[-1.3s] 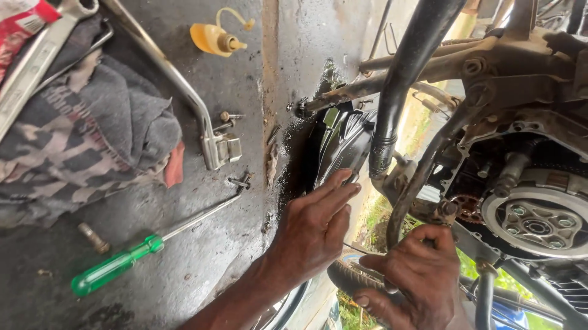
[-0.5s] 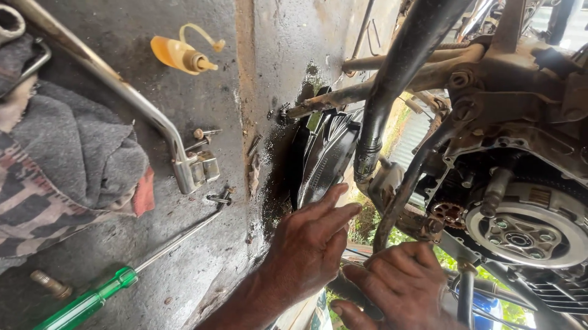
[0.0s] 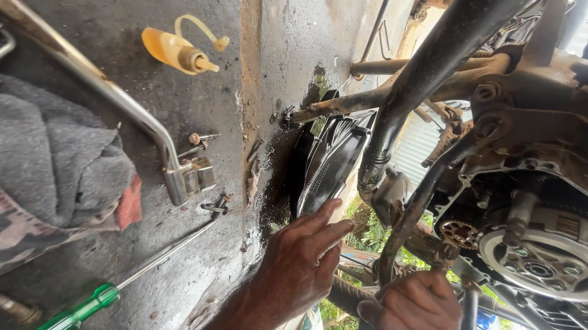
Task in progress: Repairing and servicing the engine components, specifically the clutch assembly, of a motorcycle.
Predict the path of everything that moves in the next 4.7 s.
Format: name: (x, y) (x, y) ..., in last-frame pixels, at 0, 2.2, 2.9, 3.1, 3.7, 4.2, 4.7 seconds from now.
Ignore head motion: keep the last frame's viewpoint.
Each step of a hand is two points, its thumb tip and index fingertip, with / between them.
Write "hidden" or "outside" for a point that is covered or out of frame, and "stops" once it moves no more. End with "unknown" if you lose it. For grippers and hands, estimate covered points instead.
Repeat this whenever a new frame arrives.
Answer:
left hand: (341, 248)/(346, 226) (356, 269)/(371, 231) (461, 240)/(447, 237) (475, 249)/(471, 224) (496, 254)/(463, 250) (490, 217)/(472, 224) (473, 198)/(495, 180)
right hand: (355, 299)/(368, 301) (404, 311)/(409, 311) outside/(348, 322) (337, 327)/(344, 319) outside outside/(318, 329) outside

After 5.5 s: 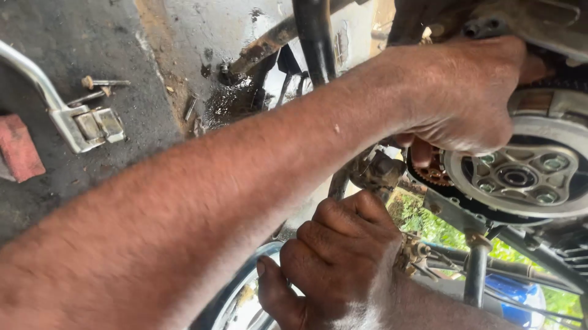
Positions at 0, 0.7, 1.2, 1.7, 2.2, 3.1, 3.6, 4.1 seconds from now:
left hand: (478, 143)/(504, 66) (462, 164)/(485, 112) (462, 148)/(519, 91) (449, 151)/(479, 103) (467, 140)/(496, 87) (506, 88)/(448, 139) (471, 108)/(437, 117) (467, 100)/(454, 121)
right hand: (273, 249)/(298, 261) (285, 257)/(306, 252) (275, 228)/(305, 216) (289, 213)/(300, 191) (280, 235)/(303, 229) (267, 219)/(284, 219) unknown

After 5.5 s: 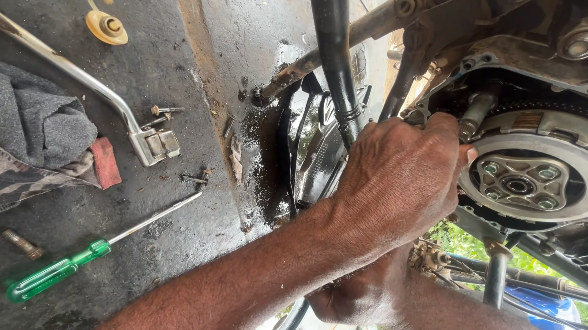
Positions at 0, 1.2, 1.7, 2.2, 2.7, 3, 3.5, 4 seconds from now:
left hand: (468, 162)/(440, 152) (477, 169)/(444, 155) (478, 167)/(446, 154) (411, 163)/(382, 164) (357, 169)/(350, 165) (354, 175)/(348, 177) (309, 192)/(308, 200) (310, 192)/(310, 198)

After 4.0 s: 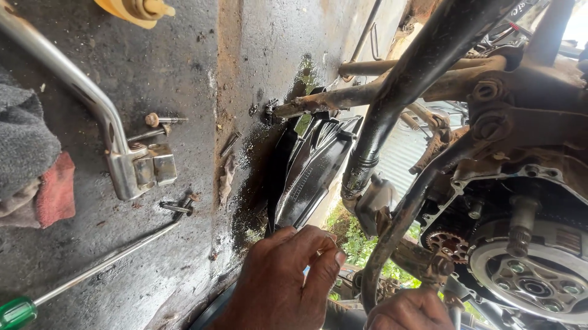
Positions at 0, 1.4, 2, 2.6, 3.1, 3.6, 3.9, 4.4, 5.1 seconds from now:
left hand: (337, 256)/(331, 257) outside outside (583, 289)/(519, 279) (516, 238)/(502, 233) (538, 243)/(484, 256) (548, 249)/(514, 278) (552, 257)/(535, 287) (565, 246)/(560, 271)
right hand: (370, 316)/(377, 325) outside outside outside (563, 286)/outside (555, 282)/outside (553, 271)/outside (548, 293)/outside (550, 291)/outside

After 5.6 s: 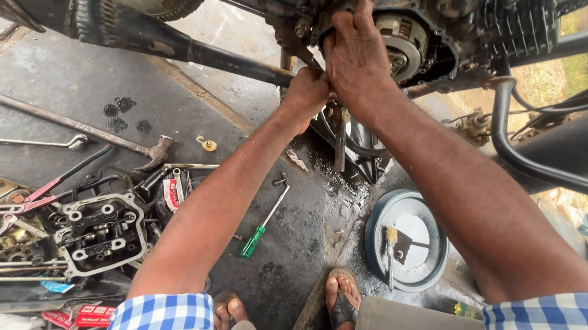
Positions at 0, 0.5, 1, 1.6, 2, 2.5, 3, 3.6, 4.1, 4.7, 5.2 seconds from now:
green-handled screwdriver: (266, 223) (266, 223) (266, 223) (266, 223) (266, 244) (290, 232) (267, 105) (266, 108) (250, 115) (229, 101) (224, 98)
left hand: (329, 79)/(335, 90) (333, 73)/(337, 90) (333, 77)/(335, 96) (331, 96)/(330, 107) (329, 99)/(328, 109) (326, 73)/(330, 93) (321, 70)/(319, 95) (333, 67)/(326, 87) (326, 63)/(332, 78) (311, 64)/(318, 76) (321, 59)/(329, 72)
right hand: (366, 81)/(354, 50) (368, 84)/(354, 48) (368, 87)/(355, 49) (336, 138)/(334, 124) (251, 248)/(269, 253) (299, 237)/(304, 227) (291, 125)/(306, 105) (294, 99)/(290, 107) (284, 99)/(276, 105) (284, 99)/(266, 104) (283, 98)/(265, 103)

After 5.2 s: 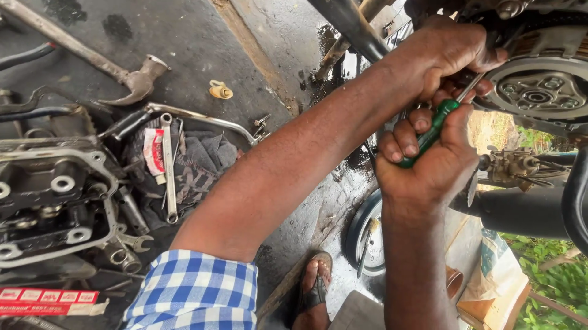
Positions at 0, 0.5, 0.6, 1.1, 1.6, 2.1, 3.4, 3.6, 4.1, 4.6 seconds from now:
green-handled screwdriver: (458, 99) (476, 150) (478, 156) (477, 158) (473, 154) (470, 153) (459, 151) (460, 146) (462, 168) (488, 173)
left hand: (508, 59)/(494, 76) (513, 62)/(494, 85) (512, 66)/(493, 87) (491, 72)/(478, 82) (492, 70)/(481, 74) (473, 68)/(475, 56) (483, 60)/(477, 48) (477, 67)/(472, 60) (466, 71)/(467, 67) (465, 68)/(470, 64)
right hand: (475, 108)/(441, 101) (476, 153)/(454, 146) (474, 157)/(456, 151) (459, 167)/(453, 160) (454, 160)/(451, 155) (449, 161)/(448, 155) (468, 121)/(452, 103) (461, 123)/(443, 111) (454, 169)/(436, 153) (480, 169)/(477, 146)

